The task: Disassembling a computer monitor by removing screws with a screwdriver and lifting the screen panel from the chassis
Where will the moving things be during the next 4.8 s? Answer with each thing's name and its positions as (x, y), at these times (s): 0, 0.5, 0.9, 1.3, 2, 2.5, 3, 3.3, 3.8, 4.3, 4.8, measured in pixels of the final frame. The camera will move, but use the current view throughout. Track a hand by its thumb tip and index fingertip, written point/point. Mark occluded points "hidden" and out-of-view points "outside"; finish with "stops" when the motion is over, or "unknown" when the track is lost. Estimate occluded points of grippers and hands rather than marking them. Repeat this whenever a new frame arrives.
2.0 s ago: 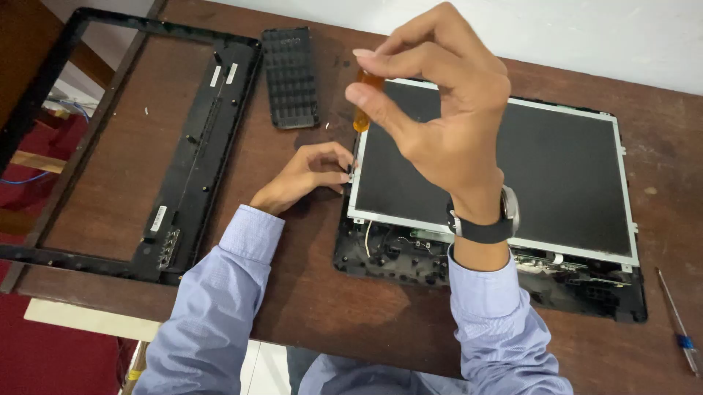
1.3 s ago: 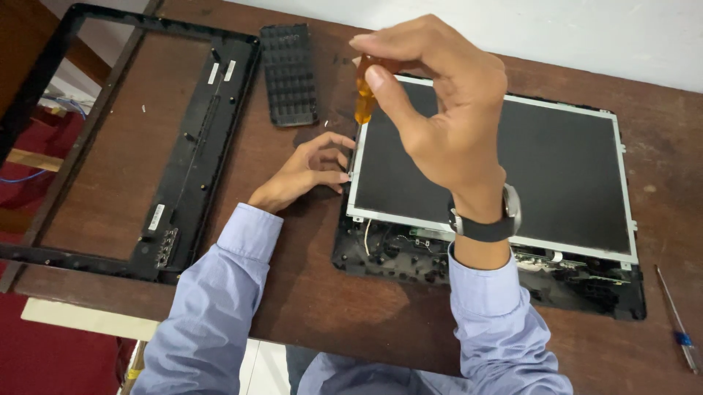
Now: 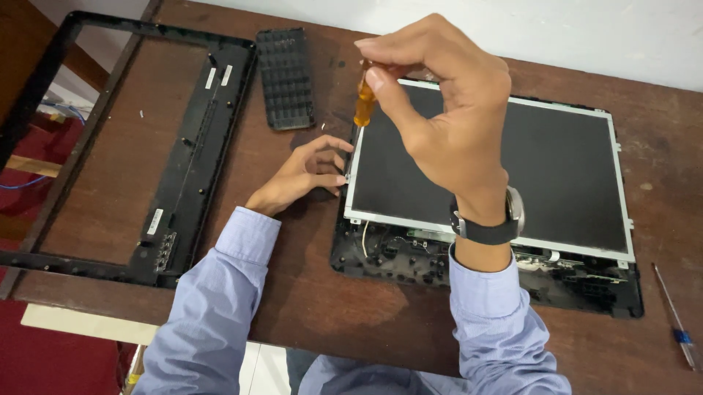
orange-handled screwdriver: (364, 113) (362, 115) (360, 114) (361, 111) (356, 119) (363, 118) (355, 112) (349, 118) (346, 118) (354, 114) (356, 114)
left hand: (347, 181)/(352, 154) (346, 181)/(352, 154) (347, 180)/(352, 154) (347, 180)/(347, 171) (347, 183)/(349, 179) stops
right hand: (372, 62)/(365, 55) (365, 68)/(365, 39) (365, 64)/(358, 51) (364, 61)/(359, 46) (339, 83)/(352, 60) (351, 75)/(366, 68) (357, 63)/(349, 47) (335, 79)/(343, 65) (336, 78)/(334, 60) (348, 67)/(349, 52) (345, 68)/(353, 50)

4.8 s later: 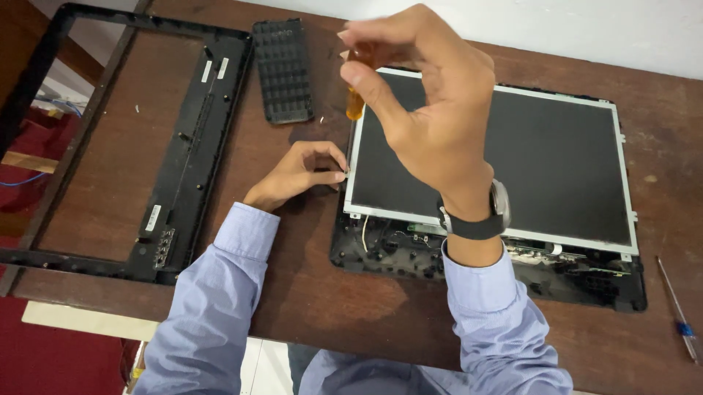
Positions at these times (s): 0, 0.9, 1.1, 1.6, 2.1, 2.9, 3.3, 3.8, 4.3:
right hand: (344, 59)/(351, 40) (329, 69)/(342, 43) (332, 68)/(349, 54) (333, 68)/(344, 57) (338, 66)/(339, 55) (334, 71)/(332, 42) (348, 64)/(336, 47) (326, 77)/(334, 54) (336, 66)/(349, 63)

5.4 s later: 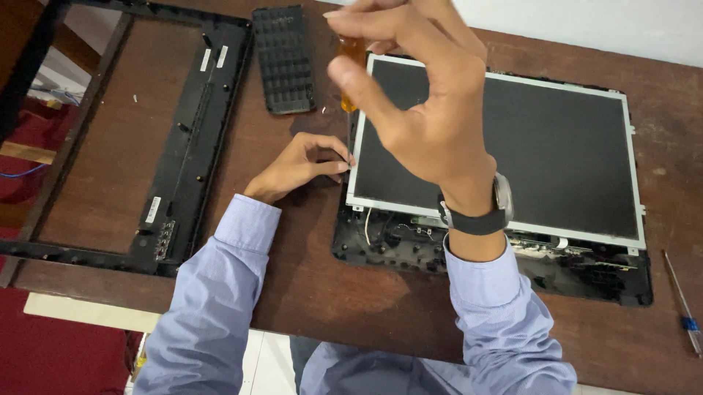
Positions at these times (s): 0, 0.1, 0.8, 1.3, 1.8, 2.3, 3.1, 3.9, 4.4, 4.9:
orange-handled screwdriver: (348, 102) (351, 104) (359, 98) (359, 98) (367, 93) (364, 92) (362, 90) (453, 45) (500, 61) (546, 76)
left hand: (348, 168)/(349, 165) (349, 167)/(351, 166) (349, 168)/(348, 165) (349, 167)/(352, 166) (350, 168)/(351, 165) (350, 168)/(351, 166) (349, 169)/(348, 168) (345, 146)/(346, 144) (434, 131)/(443, 132) (404, 142)/(409, 139)
right hand: (336, 57)/(336, 27) (337, 56)/(348, 30) (346, 49)/(352, 26) (347, 46)/(357, 31) (372, 35)/(368, 21) (373, 37)/(358, 20) (370, 44)/(358, 22) outside unknown

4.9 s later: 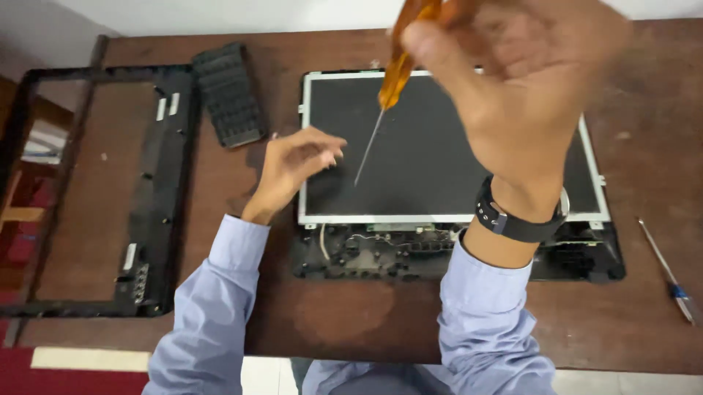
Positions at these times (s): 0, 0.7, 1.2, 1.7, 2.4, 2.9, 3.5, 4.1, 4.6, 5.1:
orange-handled screwdriver: (392, 87) (267, 155) (266, 160) (257, 192) (258, 190) (251, 201) (246, 196) (252, 198) (255, 194) (250, 197)
left hand: (336, 157)/(341, 152) (308, 219)/(305, 216) (309, 221)/(306, 218) (303, 190)/(303, 189) (304, 188)/(305, 190) (303, 189)/(304, 191) (302, 182)/(297, 186) (306, 172)/(292, 174) stops
right hand: (385, 35)/(414, 18) (255, 114)/(261, 92) (248, 126)/(256, 103) (234, 179)/(261, 152) (238, 171)/(266, 153) (233, 184)/(255, 170) (236, 182)/(243, 159) (232, 183)/(243, 160) (242, 173)/(244, 148) (244, 176)/(243, 151)

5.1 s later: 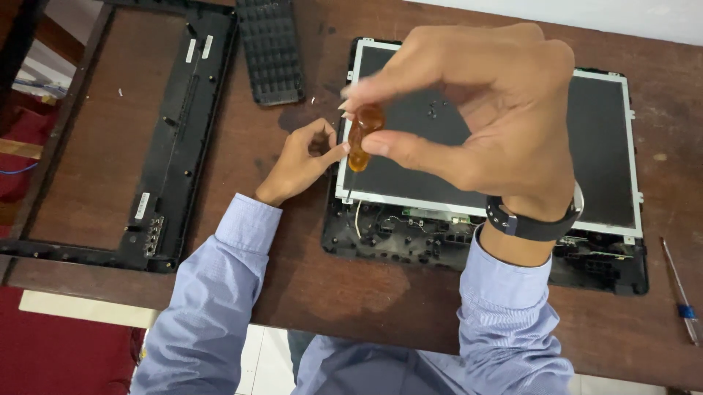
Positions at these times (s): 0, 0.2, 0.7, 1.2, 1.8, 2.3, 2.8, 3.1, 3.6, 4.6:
orange-handled screwdriver: (358, 158) (359, 166) (358, 162) (358, 159) (357, 168) (356, 157) (366, 132) (356, 153) (352, 136) (350, 151)
right hand: (356, 133)/(363, 104) (350, 153)/(369, 124) (349, 151)/(375, 117) (356, 142)/(376, 111) (343, 146)/(367, 123) (347, 125)/(359, 113) (349, 70)/(376, 82) (323, 111)/(347, 105) (334, 62)/(351, 85) (325, 89)/(346, 95)

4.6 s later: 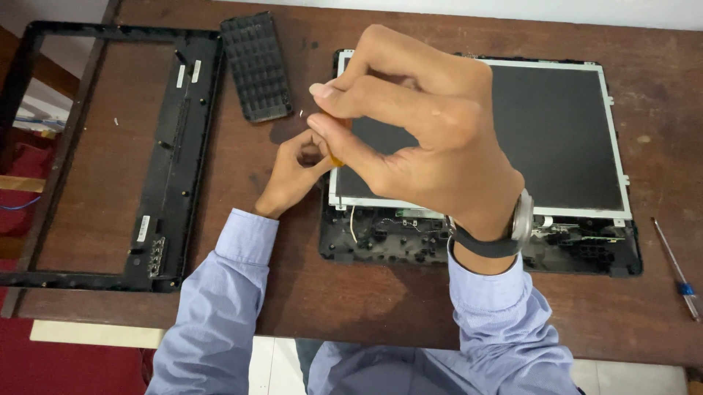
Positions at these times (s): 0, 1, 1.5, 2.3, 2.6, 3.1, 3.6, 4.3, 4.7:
orange-handled screwdriver: (336, 159) (341, 175) (336, 187) (333, 162) (330, 170) (335, 166) (342, 172) (338, 168) (344, 168)
left hand: (343, 156)/(325, 158) (339, 154)/(335, 145) (333, 150)/(333, 152) (337, 158)/(335, 146) (333, 156)/(334, 148) (336, 157)/(334, 149) (340, 157)/(328, 157) (333, 157)/(331, 146) (339, 157)/(338, 142)
right hand: (308, 104)/(327, 108) (316, 105)/(330, 118) (297, 150)/(309, 132) (299, 137)/(322, 135) (301, 145)/(316, 132) (302, 138)/(319, 137) (312, 144)/(329, 137) (308, 150)/(316, 134) (312, 139)/(325, 141)

